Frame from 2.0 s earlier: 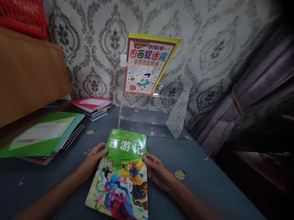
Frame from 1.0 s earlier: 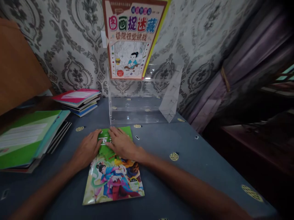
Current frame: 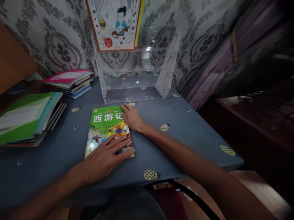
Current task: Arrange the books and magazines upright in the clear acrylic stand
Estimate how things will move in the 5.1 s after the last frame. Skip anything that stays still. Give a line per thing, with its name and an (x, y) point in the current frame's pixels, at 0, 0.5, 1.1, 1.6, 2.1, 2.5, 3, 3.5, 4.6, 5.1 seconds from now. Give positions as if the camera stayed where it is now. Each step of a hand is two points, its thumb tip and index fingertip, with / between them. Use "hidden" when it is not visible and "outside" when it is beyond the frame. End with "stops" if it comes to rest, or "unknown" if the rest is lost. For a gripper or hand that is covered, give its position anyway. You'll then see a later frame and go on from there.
green Journey to the West book: (109, 130) (109, 130) (107, 133) (106, 132) (103, 131) (94, 106) (107, 134) stops
left hand: (120, 157)/(134, 151) (121, 157)/(133, 151) (95, 127)/(93, 118) (93, 124)/(94, 121) (90, 124)/(90, 118) (74, 104)/(79, 94) (87, 135)/(95, 135) (90, 135)/(96, 136) (121, 161)/(135, 158) (114, 152)/(121, 152)
right hand: (122, 112)/(121, 105) (129, 134)/(121, 126) (131, 149)/(124, 139) (131, 150)/(125, 139) (119, 132)/(120, 119) (114, 112)/(114, 109) (128, 121)/(118, 120) (89, 123)/(84, 118) (118, 111)/(115, 106) (121, 143)/(116, 128)

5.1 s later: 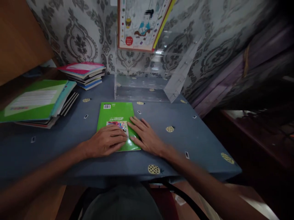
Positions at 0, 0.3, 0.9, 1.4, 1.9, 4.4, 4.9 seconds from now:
green Journey to the West book: (117, 124) (117, 124) (117, 124) (124, 113) (117, 88) outside outside
left hand: (124, 144)/(130, 144) (105, 127)/(114, 123) (99, 131)/(117, 130) (103, 113)/(110, 108) unknown
right hand: (129, 137)/(125, 123) (131, 155)/(126, 132) (132, 154)/(126, 134) (142, 128)/(138, 110) (130, 94)/(127, 91) unknown

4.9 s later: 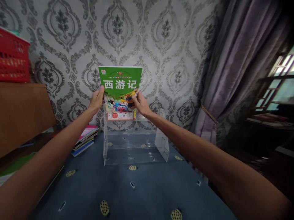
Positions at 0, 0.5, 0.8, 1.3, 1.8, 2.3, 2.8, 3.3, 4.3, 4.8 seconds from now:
green Journey to the West book: (120, 90) (122, 95) (119, 99) (120, 101) (121, 102) (121, 101) (119, 100) stops
left hand: (102, 85)/(107, 96) (106, 88)/(110, 96) (106, 95)/(106, 105) (106, 97)/(105, 98) (109, 100)/(109, 99) (110, 101)/(109, 99) (110, 108)/(105, 96) (109, 102)/(103, 86) (106, 116)/(110, 112) (107, 103)/(110, 102)
right hand: (130, 95)/(132, 96) (130, 97)/(131, 97) (130, 100)/(130, 102) (131, 104)/(135, 105) (130, 107)/(132, 108) (130, 90)/(132, 95) (129, 90)/(131, 95) (128, 89)/(129, 94) (125, 95)/(128, 98) (131, 93)/(133, 98)

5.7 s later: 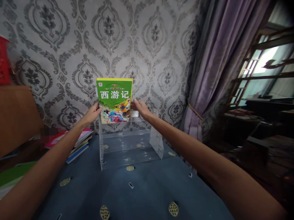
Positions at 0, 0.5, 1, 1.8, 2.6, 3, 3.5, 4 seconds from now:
green-bordered hidden-picture book: (13, 177) (13, 177) (13, 177) (13, 177) (13, 177) (13, 177) (13, 177) outside
left hand: (105, 108)/(106, 104) (104, 105)/(104, 109) (104, 105)/(104, 108) (103, 102)/(105, 107) (101, 116)/(100, 113) (105, 147)/(99, 135) (106, 151)/(105, 143) (33, 187)/(22, 179)
right hand: (132, 97)/(128, 104) (129, 109)/(128, 104) (129, 109)/(128, 104) (128, 116)/(129, 112) (147, 117)/(147, 109) (158, 145)/(157, 142) (159, 147)/(158, 146) (161, 162)/(161, 157)

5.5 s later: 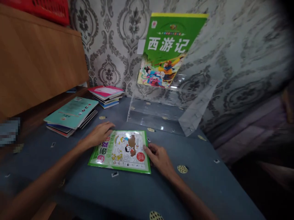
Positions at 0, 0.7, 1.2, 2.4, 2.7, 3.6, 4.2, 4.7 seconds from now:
green-bordered hidden-picture book: (121, 150) (121, 152) (122, 153) (123, 143) stops
left hand: (114, 130)/(117, 128) (117, 140)/(118, 131) (103, 143)/(103, 135) (125, 123)/(127, 124) (119, 126)/(121, 125) (118, 127)/(119, 121) (114, 121)/(117, 117) (116, 124)/(117, 120)
right hand: (143, 146)/(147, 156) (130, 147)/(133, 135) (136, 149)/(139, 140) (136, 171)/(137, 159) (122, 144)/(123, 140) (137, 134)/(138, 126) (109, 151)/(104, 146) (140, 132)/(136, 128)

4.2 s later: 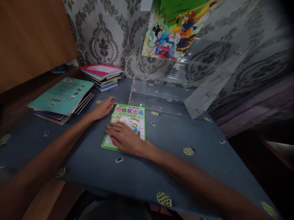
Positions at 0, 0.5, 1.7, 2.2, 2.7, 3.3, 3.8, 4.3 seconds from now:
green-bordered hidden-picture book: (125, 126) (125, 126) (125, 126) (125, 126) (126, 128) (133, 129) (136, 117) (136, 109)
left hand: (113, 105)/(116, 100) (115, 108)/(117, 104) (114, 121)/(115, 112) (113, 121)/(115, 114) (114, 115)/(114, 109) (119, 119)/(123, 107) (118, 107)/(123, 98) (116, 103)/(123, 101)
right hand: (110, 137)/(103, 132) (143, 115)/(138, 112) (137, 133)/(137, 121) (136, 161)/(129, 156) (139, 134)/(135, 127) (148, 129)/(142, 121) (156, 121)/(147, 121) (156, 118)/(147, 119)

